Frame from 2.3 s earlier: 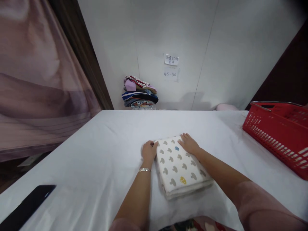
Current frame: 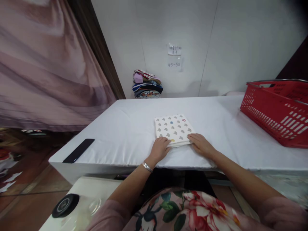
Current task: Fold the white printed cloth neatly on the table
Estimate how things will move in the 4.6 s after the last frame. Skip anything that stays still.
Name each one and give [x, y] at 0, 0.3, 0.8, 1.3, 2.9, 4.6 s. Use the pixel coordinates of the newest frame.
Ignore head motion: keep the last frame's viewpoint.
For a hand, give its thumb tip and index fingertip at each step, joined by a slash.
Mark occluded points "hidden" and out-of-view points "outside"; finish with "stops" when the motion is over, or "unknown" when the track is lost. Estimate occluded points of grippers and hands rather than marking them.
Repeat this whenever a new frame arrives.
right hand: [193, 143]/[186, 137] [196, 140]/[187, 136] [196, 141]/[189, 137] [198, 141]/[191, 138] [169, 137]/[168, 130] unknown

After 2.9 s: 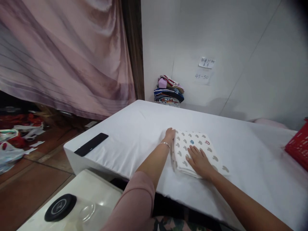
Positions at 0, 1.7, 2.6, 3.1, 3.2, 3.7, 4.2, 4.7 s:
folded white printed cloth: [196, 151] [196, 152] [192, 147] [192, 146] stops

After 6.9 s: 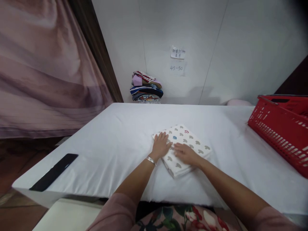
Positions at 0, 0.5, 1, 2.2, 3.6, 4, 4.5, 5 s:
folded white printed cloth: [180, 148] [180, 149] [181, 148] [184, 141] stops
left hand: [171, 142]/[169, 136] [171, 142]/[169, 135] [171, 142]/[169, 135] [167, 139]/[165, 133] [161, 143]/[165, 137] [169, 142]/[172, 135] [178, 149]/[179, 142] [175, 138]/[173, 133]
right hand: [174, 152]/[171, 146] [184, 141]/[184, 133] [193, 143]/[196, 139] [189, 124]/[190, 120] [189, 156]/[181, 148] [191, 163]/[182, 151] [187, 145]/[189, 138] [190, 143]/[190, 138]

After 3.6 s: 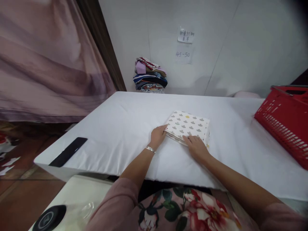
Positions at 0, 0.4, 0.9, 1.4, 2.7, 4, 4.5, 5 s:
folded white printed cloth: [188, 128] [188, 128] [186, 128] [187, 129] [187, 132] [187, 133] [181, 136] [182, 137]
left hand: [164, 132]/[168, 126] [172, 131]/[176, 124] [181, 137]/[181, 131] [178, 128]/[177, 122] [183, 131]/[179, 124] [172, 126]/[168, 123] [165, 132]/[160, 128] [163, 130]/[163, 134]
right hand: [191, 144]/[183, 137] [192, 150]/[185, 140] [190, 134]/[192, 128] [193, 132]/[193, 128] [188, 124]/[193, 118] [204, 131]/[206, 124] [199, 144]/[202, 135] [179, 125]/[182, 116]

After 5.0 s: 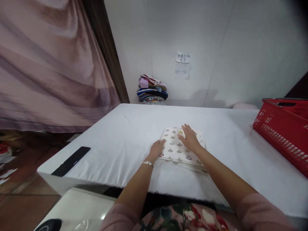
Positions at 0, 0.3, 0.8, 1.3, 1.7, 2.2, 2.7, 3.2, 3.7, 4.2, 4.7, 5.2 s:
left hand: [164, 140]/[163, 144] [166, 142]/[164, 145] [166, 142]/[164, 146] [166, 142]/[164, 145] [166, 142]/[164, 146] [166, 142]/[164, 146] [170, 148]/[166, 146] [170, 147]/[166, 145] [164, 144]/[159, 141] [165, 142]/[163, 141] [161, 140]/[158, 140] [162, 133]/[159, 131]
right hand: [179, 135]/[182, 126] [185, 136]/[188, 131] [171, 133]/[174, 127] [174, 134]/[176, 129] [187, 135]/[189, 130] [200, 147]/[204, 137] [192, 148]/[192, 139] [205, 146]/[206, 139] [201, 149]/[207, 141] [196, 144]/[204, 136] [196, 138]/[196, 132] [193, 149]/[194, 148]

